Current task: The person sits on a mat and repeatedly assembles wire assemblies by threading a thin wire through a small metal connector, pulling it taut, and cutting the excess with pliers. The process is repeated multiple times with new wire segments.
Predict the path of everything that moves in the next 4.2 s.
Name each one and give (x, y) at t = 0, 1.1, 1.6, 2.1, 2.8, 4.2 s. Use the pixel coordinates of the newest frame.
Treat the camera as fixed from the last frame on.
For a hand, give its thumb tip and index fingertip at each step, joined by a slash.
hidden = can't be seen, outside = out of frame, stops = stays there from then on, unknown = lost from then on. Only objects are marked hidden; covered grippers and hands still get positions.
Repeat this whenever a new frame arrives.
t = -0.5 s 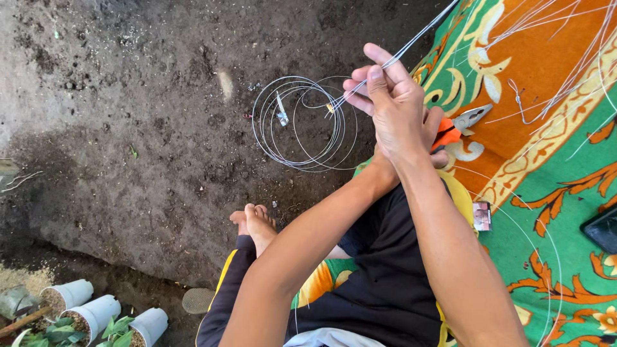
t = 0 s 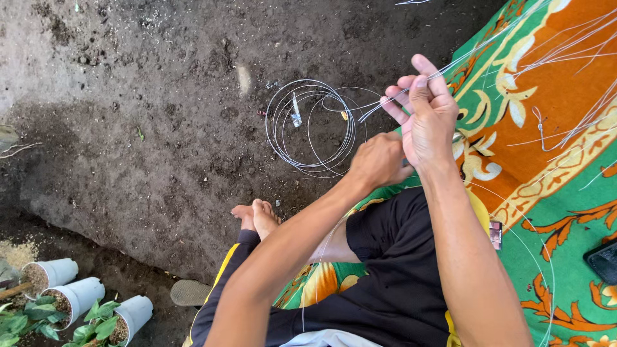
orange-handled pliers: hidden (376, 190) (383, 184) (379, 168) stops
bunch of thin wires with brass connector: (443, 70) (477, 79) (476, 83) (468, 83) (461, 83) (453, 69)
left hand: (410, 166)/(402, 152) (383, 207)/(391, 203) (391, 200)/(399, 201) (390, 180)/(396, 183) (394, 184)/(397, 189) (390, 171)/(397, 177)
right hand: (419, 78)/(416, 59) (474, 85)/(459, 81) (475, 90)/(453, 93) (467, 92)/(443, 98) (458, 91)/(435, 96) (448, 82)/(425, 91)

